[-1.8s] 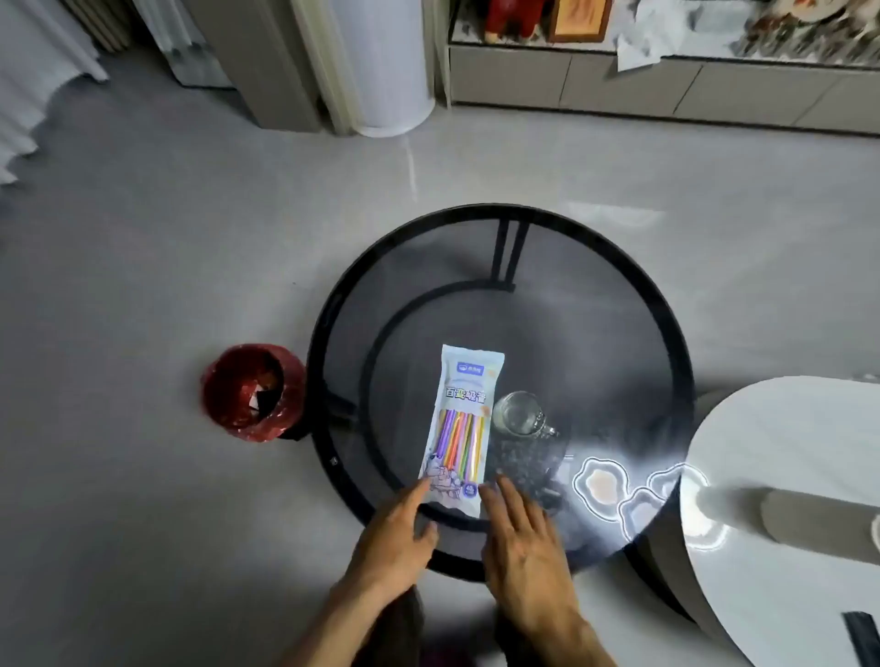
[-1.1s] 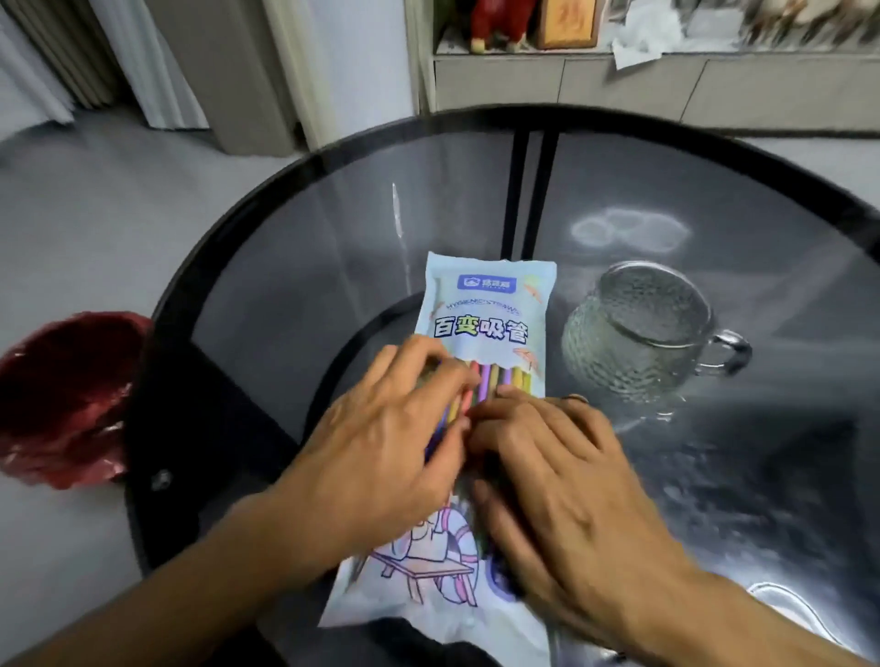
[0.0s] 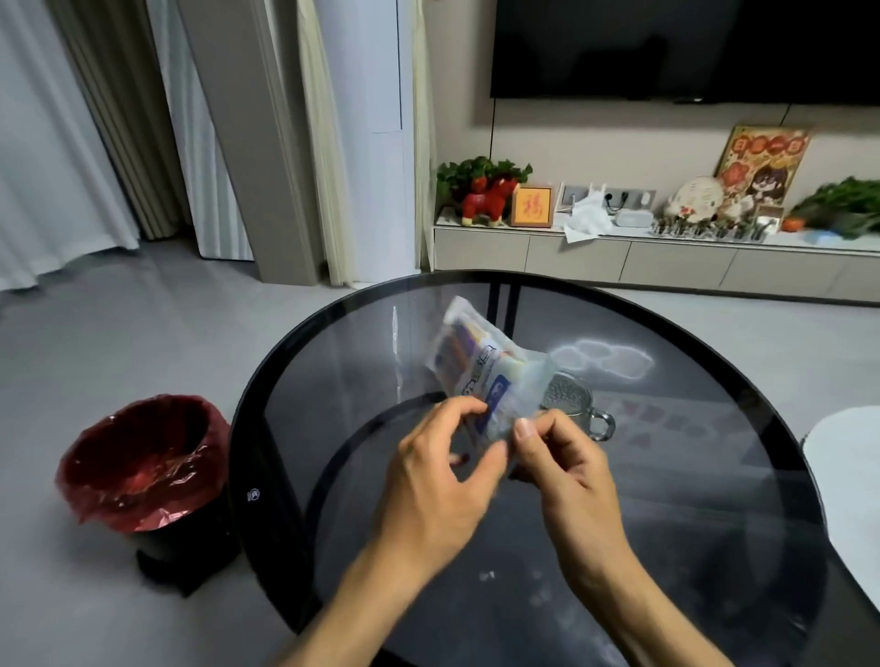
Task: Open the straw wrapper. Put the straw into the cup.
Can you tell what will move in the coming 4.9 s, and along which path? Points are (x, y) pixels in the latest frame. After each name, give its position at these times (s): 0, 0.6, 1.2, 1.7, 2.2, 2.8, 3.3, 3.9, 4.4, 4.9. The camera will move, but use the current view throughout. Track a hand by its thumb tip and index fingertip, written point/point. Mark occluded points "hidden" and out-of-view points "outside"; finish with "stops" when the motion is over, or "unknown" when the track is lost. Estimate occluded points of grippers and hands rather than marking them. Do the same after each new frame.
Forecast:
light blue straw packet: (484, 374) (521, 369) (520, 375) (497, 395) (469, 412) (470, 429) (493, 289) (419, 356) (399, 393) (420, 383)
left hand: (507, 444)/(494, 411) (492, 435)/(499, 421) (496, 439)/(503, 430) (433, 410)/(442, 411) (453, 456)/(473, 425) (433, 464)/(440, 461) (432, 407)/(433, 404) (456, 452)/(410, 400) (458, 478)/(467, 436) (463, 480)/(469, 434)
right hand: (515, 426)/(514, 456) (507, 414)/(496, 446) (510, 421)/(509, 456) (492, 469)/(492, 510) (516, 433)/(518, 441) (517, 451)/(502, 469) (533, 403)/(517, 389) (535, 411)/(526, 404) (491, 456)/(509, 471) (511, 461)/(526, 464)

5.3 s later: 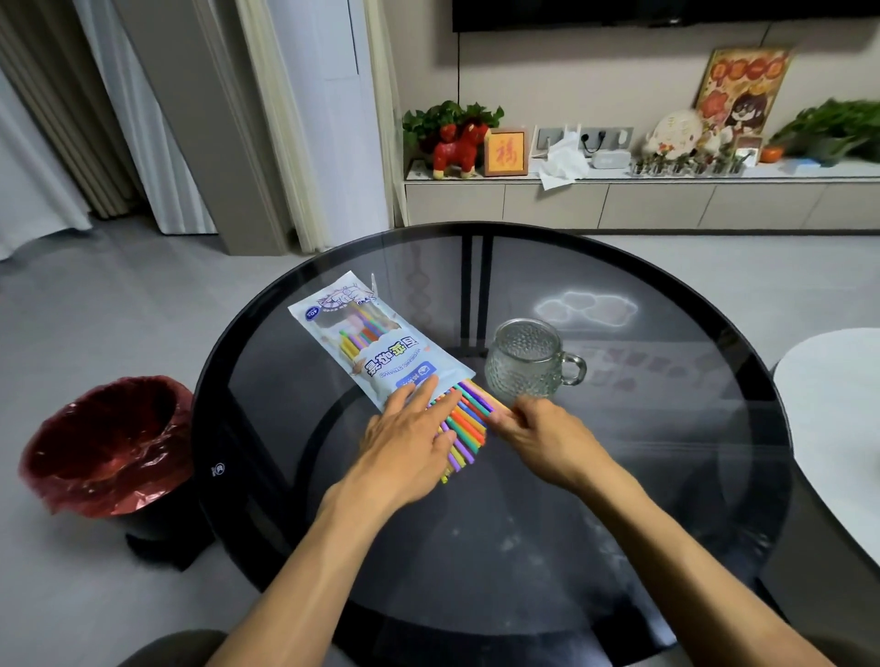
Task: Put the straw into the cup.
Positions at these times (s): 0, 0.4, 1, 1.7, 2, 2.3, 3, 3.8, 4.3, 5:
bunch of yellow, purple, orange and pink straws: hidden (487, 397) (582, 326) (498, 305) (501, 354) (502, 361) (584, 303) stops
bunch of red, teal, yellow, purple and pink straws: hidden hidden hidden hidden hidden hidden hidden (474, 412) (501, 387) (566, 319)
left hand: (452, 427)/(458, 382) (450, 429)/(458, 385) (437, 407)/(437, 369) (496, 362)/(516, 360) (507, 419)/(519, 431) (512, 431)/(525, 445) (446, 381)/(451, 371) (455, 450)/(465, 406) (437, 417)/(440, 378) (435, 401)/(437, 367)
right hand: (488, 413)/(517, 436) (499, 406)/(516, 423) (646, 365)/(648, 406) (541, 356)/(518, 310) (495, 376)/(486, 375) (496, 382)/(494, 379) (574, 298)/(574, 313) (494, 418)/(507, 421) (549, 397)/(570, 404) (626, 381)/(641, 405)

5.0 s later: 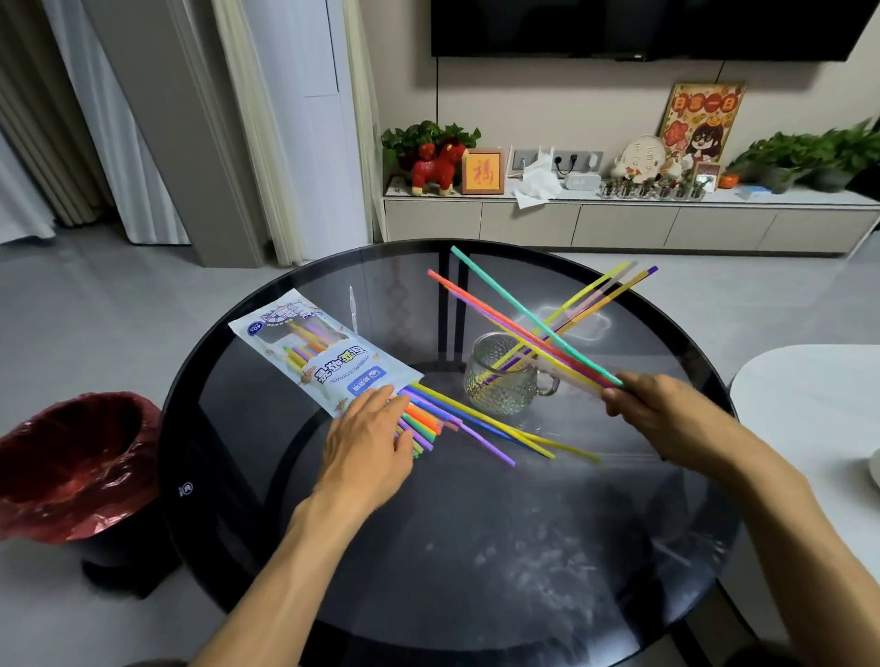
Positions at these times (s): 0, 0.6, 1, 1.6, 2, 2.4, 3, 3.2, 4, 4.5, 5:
bunch of red, teal, yellow, purple and pink straws: (536, 337) (428, 389) (447, 355) (479, 379) (472, 389) (618, 291) (563, 314) (560, 316) stops
bunch of yellow, blue and purple straws: (481, 422) (481, 422) (481, 422) (481, 422) (481, 422) (481, 422) (481, 422) (481, 422) (452, 420) (451, 409) (558, 365)
left hand: (410, 417)/(413, 383) (434, 389)/(439, 392) (461, 404)/(472, 397) (481, 430)/(492, 451) (484, 449)/(496, 473) (406, 373)/(413, 366) (426, 397)/(435, 389) (430, 402)/(439, 392) (435, 459)/(435, 415) (437, 457)/(434, 412) (426, 423)/(426, 396)
right hand: (592, 396)/(607, 420) (585, 327)/(596, 316) (511, 364)/(502, 338) (474, 393)/(457, 389) (463, 402)/(452, 399) (617, 279)/(614, 277) (552, 312)/(555, 319) (553, 315)/(553, 331) (478, 440)/(493, 426) (491, 426)/(491, 417) (593, 398)/(593, 418)

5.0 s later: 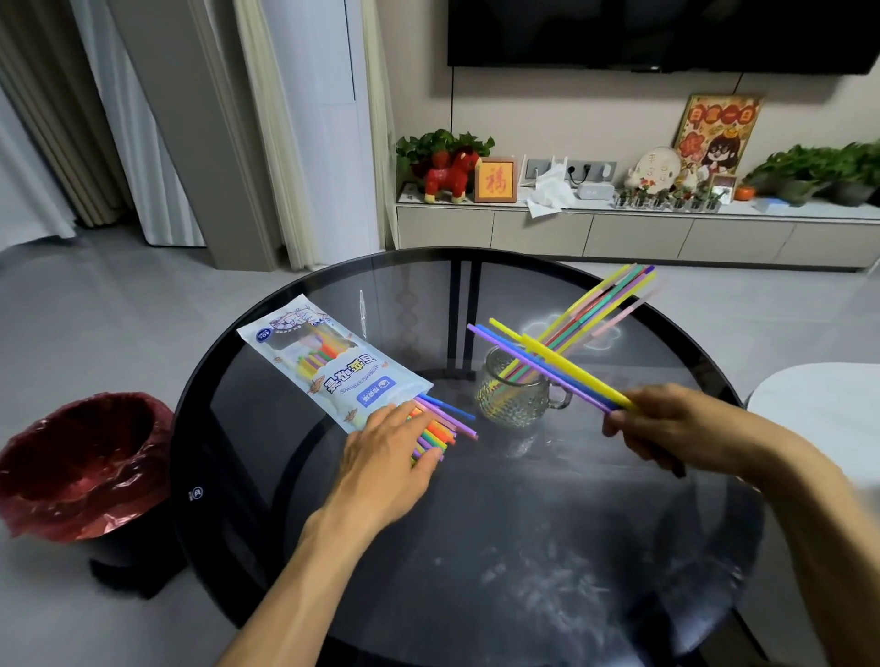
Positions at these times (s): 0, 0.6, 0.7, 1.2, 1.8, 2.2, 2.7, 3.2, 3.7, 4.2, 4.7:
bunch of yellow, blue and purple straws: (573, 381) (460, 355) (458, 336) (504, 398) (620, 311) (576, 324) stops
bunch of blue, purple and pink straws: hidden hidden hidden hidden hidden hidden hidden (461, 427) (481, 418) (541, 402) (478, 424)
left hand: (436, 434)/(436, 406) (438, 396)/(458, 401) (454, 399)/(475, 400) (488, 464)/(496, 484) (439, 411)/(450, 405) (452, 421)/(468, 420) (455, 466)/(448, 424) (452, 475)/(447, 422) (450, 462)/(441, 411) (441, 445)/(426, 403) (440, 446)/(426, 401)
right hand: (607, 414)/(607, 433) (548, 352)/(573, 291) (527, 359)/(535, 300) (488, 414)/(477, 403) (600, 308)/(596, 307) (550, 328)/(555, 344) (479, 406)/(490, 416) (467, 439)/(478, 434) (507, 432)/(523, 435) (582, 427)/(601, 455) (523, 449)/(525, 443)

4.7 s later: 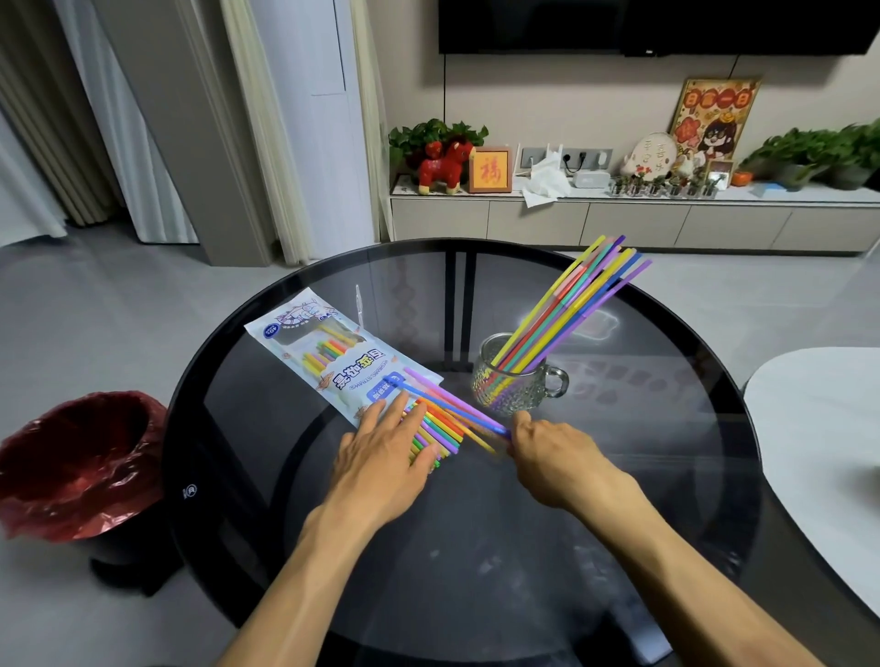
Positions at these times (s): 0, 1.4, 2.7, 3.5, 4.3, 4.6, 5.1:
bunch of blue, purple and pink straws: (474, 417) (477, 380) (560, 320) (567, 315) stops
bunch of purple, orange and yellow straws: hidden hidden hidden (453, 424) (485, 412) (515, 406) (525, 348)
left hand: (436, 439)/(422, 394) (488, 421)/(508, 422) (438, 425)/(440, 402) (443, 466)/(443, 422) (444, 457)/(437, 410) (427, 438)/(414, 396) (424, 416)/(428, 367)
right hand: (519, 440)/(522, 435) (518, 376)/(500, 333) (562, 314)/(567, 351) (457, 441)/(477, 428) (528, 426)/(534, 426) (583, 430)/(591, 449) (549, 397)/(547, 421)

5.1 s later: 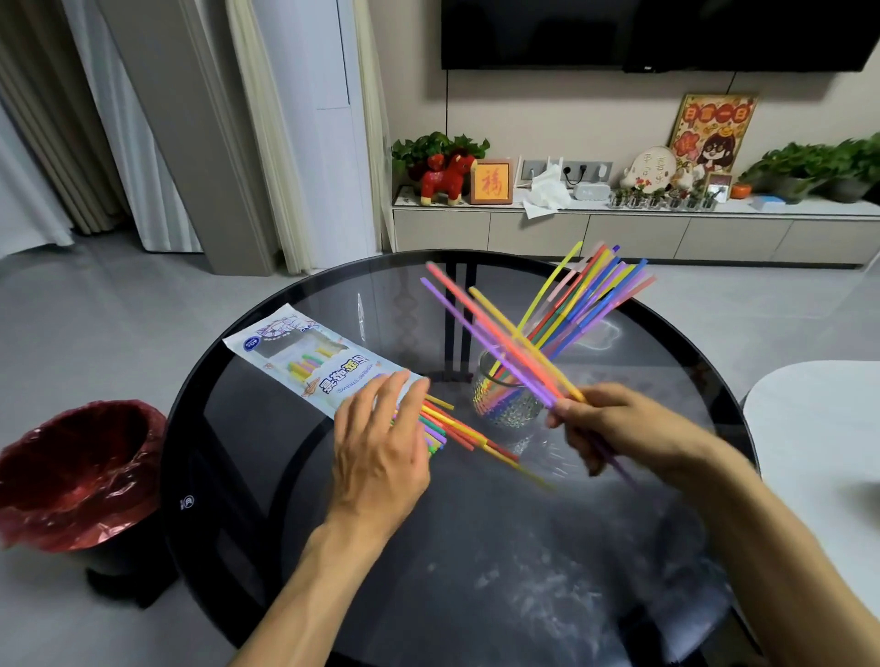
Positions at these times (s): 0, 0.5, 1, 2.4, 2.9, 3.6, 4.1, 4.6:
bunch of purple, orange and yellow straws: (523, 360) (464, 351) (456, 396) (587, 311) (566, 334) stops
bunch of orange, red and yellow straws: hidden hidden hidden (464, 432) (464, 432) (447, 423) (449, 417) (486, 417)
left hand: (421, 429)/(426, 380) (442, 378)/(464, 361) (464, 461)/(491, 464) (418, 410)/(425, 394) (418, 421)/(429, 407) (441, 482)/(436, 442) (442, 477)/(438, 434) (434, 461)/(429, 424)
right hand: (546, 411)/(544, 434) (547, 346)/(514, 388) (468, 412)/(450, 377) (563, 314)/(558, 313) (541, 336)/(550, 375) (459, 439)/(477, 430) (479, 443)/(477, 426) (548, 433)/(554, 452)

